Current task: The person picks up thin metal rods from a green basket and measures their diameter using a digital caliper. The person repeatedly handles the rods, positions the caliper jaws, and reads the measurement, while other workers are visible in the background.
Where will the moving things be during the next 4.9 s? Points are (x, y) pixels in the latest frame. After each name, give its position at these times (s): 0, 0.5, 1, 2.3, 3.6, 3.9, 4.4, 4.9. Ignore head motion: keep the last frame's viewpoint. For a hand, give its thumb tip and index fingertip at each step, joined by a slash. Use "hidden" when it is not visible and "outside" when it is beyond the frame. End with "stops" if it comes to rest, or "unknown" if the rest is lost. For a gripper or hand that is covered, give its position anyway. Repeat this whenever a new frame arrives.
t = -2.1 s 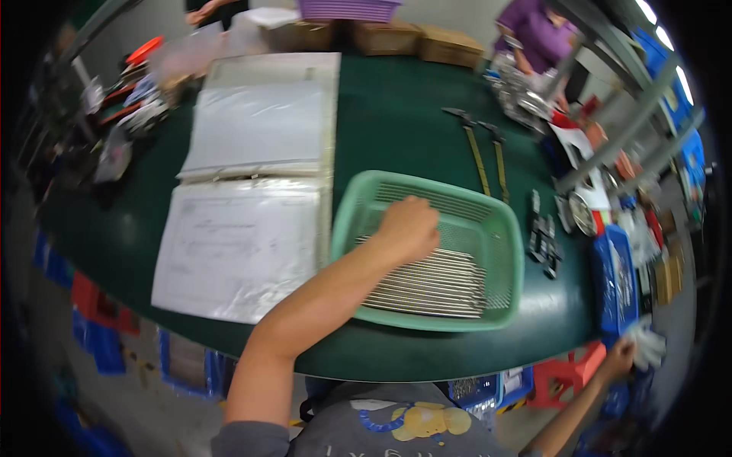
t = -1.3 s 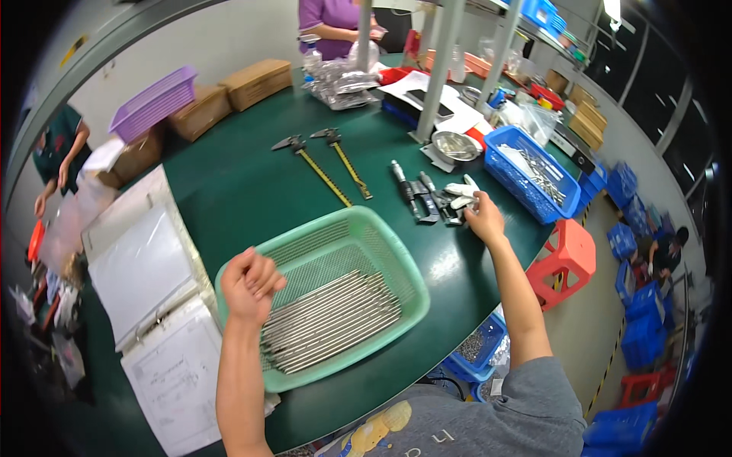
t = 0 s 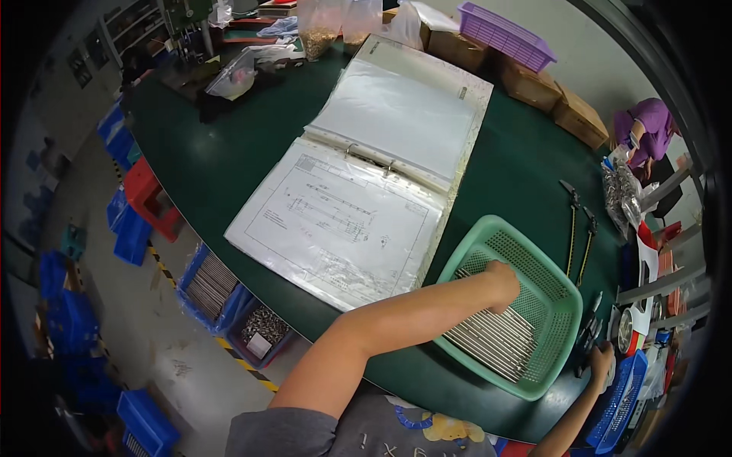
digital micrometer: (590, 345) (589, 353) (597, 372) (597, 272) (585, 283) stops
thin metal rod: hidden (538, 310) (545, 233) (513, 228) (516, 232) (521, 229) stops
left hand: (494, 301)/(495, 296) (518, 298)/(520, 294) (548, 229)/(546, 239) (524, 240)/(518, 231) (524, 249)/(516, 221) (527, 252)/(523, 222) stops
right hand: (593, 351)/(599, 345) (588, 354)/(587, 360) (613, 360)/(610, 358) (605, 268)/(576, 266) (584, 273)/(564, 263) (597, 270)/(563, 268) stops

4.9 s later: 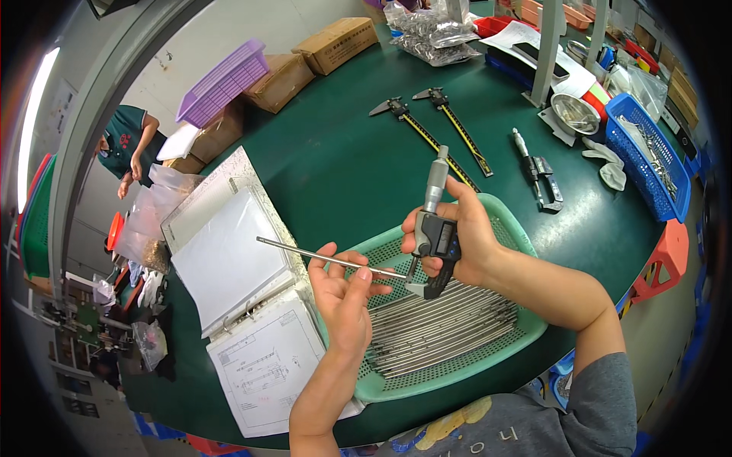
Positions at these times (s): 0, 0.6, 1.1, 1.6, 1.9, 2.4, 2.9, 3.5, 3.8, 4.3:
left hand: (362, 269)/(336, 243) (364, 270)/(334, 245) (366, 270)/(336, 243) (364, 270)/(335, 245) (364, 270)/(336, 244) (363, 270)/(336, 245) (367, 270)/(338, 244) (369, 271)/(342, 244) (369, 270)/(343, 244) (378, 273)/(351, 245)

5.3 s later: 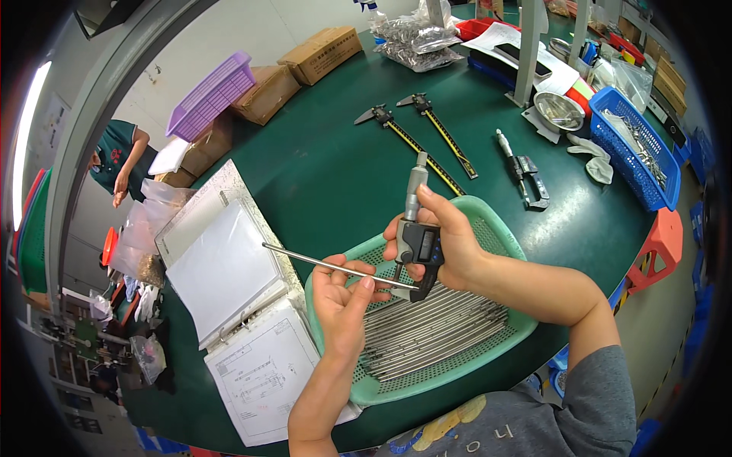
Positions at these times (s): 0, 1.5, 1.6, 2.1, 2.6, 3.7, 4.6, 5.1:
thin metal rod: (341, 268) (356, 271) (356, 271) (360, 272) (362, 273) (375, 278) (385, 281) (389, 283)
left hand: (367, 277)/(347, 255) (373, 278)/(363, 263) (375, 279)/(364, 263) (370, 276)/(366, 263) (375, 278)/(372, 264) (370, 277)/(373, 267) stops

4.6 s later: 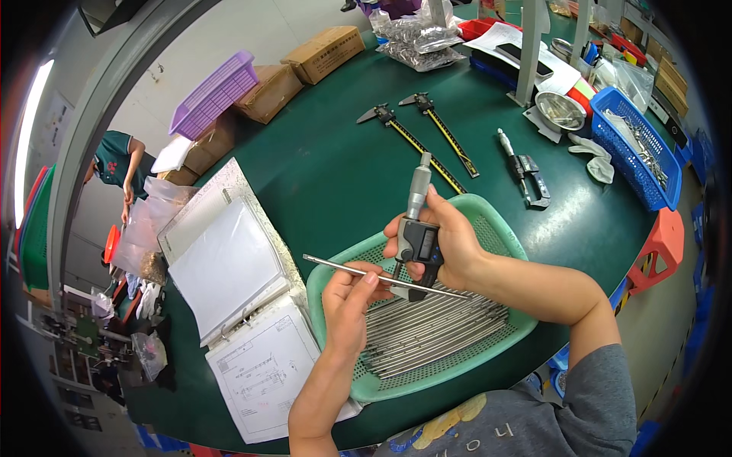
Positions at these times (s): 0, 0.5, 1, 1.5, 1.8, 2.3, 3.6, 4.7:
digital micrometer: (417, 236) (419, 237) (418, 236) (418, 237) (417, 237) (418, 237) (432, 222) (432, 224)
thin metal rod: (385, 279) (390, 281) (396, 281) (399, 283) (405, 285) (407, 286) (419, 283) (349, 260)
left hand: (369, 273)/(377, 268) (369, 274)/(376, 269) (371, 275)/(379, 270) (364, 274)/(372, 269) (367, 273)/(375, 271) (367, 275)/(378, 273) (406, 278)/(399, 278) (380, 264)/(381, 255)
right hand: (429, 187)/(392, 231) (427, 181)/(395, 233) (430, 185)/(393, 232) (422, 183)/(393, 234) (427, 188)/(391, 233) (423, 186)/(392, 233) (432, 172)/(413, 214) (435, 180)/(409, 214)

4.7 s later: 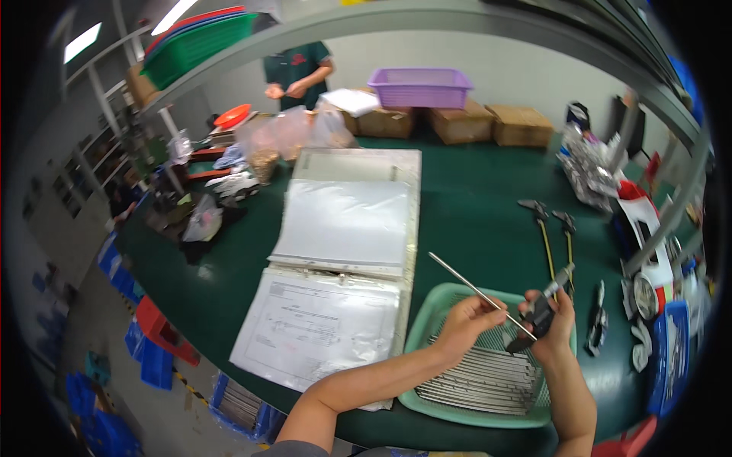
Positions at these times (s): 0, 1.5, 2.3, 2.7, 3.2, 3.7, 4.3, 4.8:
thin metal rod: (484, 296) (489, 316) (487, 311) (484, 310) (480, 307) (479, 303) stops
left hand: (503, 313)/(504, 308) (499, 333)/(501, 324) (499, 327)/(499, 320) (498, 330)/(498, 319) (490, 327)/(487, 316) (494, 331)/(491, 314) (490, 326)/(487, 313) (496, 327)/(494, 317)
right hand: (563, 285)/(534, 295) (563, 283)/(527, 299) stops

